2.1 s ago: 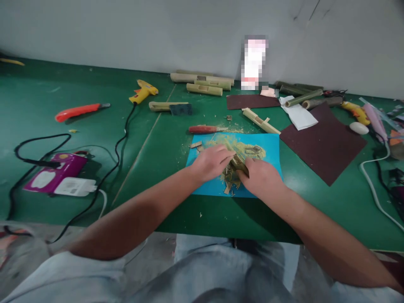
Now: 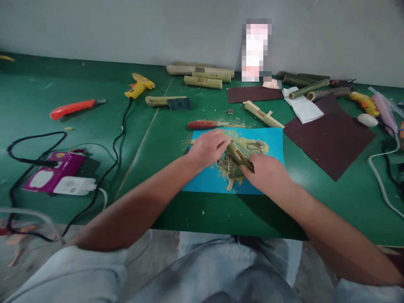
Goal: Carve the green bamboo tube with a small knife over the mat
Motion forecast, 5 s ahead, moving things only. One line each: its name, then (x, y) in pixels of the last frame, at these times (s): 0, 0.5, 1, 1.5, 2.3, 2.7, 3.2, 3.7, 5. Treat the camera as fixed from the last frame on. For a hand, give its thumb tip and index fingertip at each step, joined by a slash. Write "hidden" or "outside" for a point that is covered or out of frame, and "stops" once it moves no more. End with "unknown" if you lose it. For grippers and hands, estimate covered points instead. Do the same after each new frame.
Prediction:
small thin knife blade: (223, 145) (222, 144) (223, 146) (225, 148) (227, 151) (220, 143) (224, 149) (228, 152) (225, 146)

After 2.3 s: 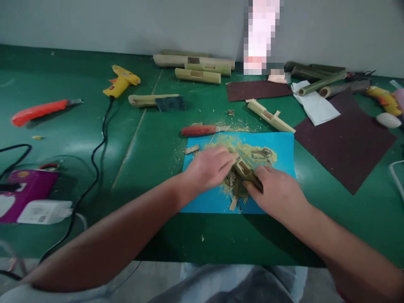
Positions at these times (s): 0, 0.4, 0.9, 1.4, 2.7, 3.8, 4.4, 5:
small thin knife blade: (230, 162) (221, 153) (226, 160) (230, 163) (226, 157) (234, 165) (222, 152) (234, 166)

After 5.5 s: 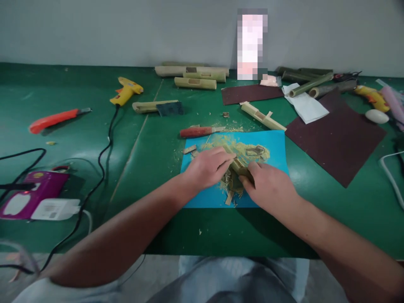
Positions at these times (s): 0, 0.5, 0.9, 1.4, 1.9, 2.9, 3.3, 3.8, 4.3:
small thin knife blade: (227, 162) (227, 163) (223, 157) (226, 160) (218, 153) (222, 156) (228, 160) (232, 166) (227, 160)

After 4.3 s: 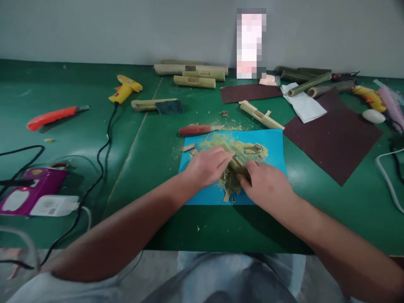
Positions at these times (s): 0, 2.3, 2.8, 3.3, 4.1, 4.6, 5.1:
small thin knife blade: (226, 159) (218, 149) (218, 149) (230, 159) (228, 158) (230, 160) (220, 150)
left hand: (228, 155)/(232, 151) (227, 155)/(231, 149) (228, 156)/(232, 151) (228, 157)/(233, 151) (227, 153)/(233, 148) (229, 155)/(234, 149) (224, 149)/(230, 143)

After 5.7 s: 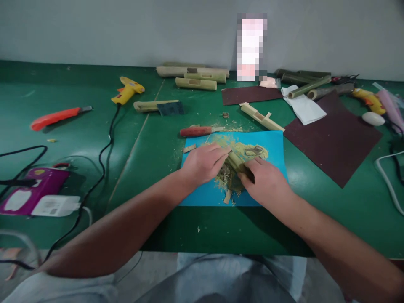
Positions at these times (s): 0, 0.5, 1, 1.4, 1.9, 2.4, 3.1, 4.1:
left hand: (229, 159)/(233, 154) (226, 156)/(230, 151) (221, 151)/(228, 146) (224, 151)/(230, 146) (225, 152)/(231, 147) (227, 155)/(230, 152) unknown
right hand: (243, 172)/(246, 175) (243, 172)/(245, 174) (247, 169)/(246, 167) (247, 170)/(246, 168) (246, 170)/(243, 157) (245, 174)/(239, 157) stops

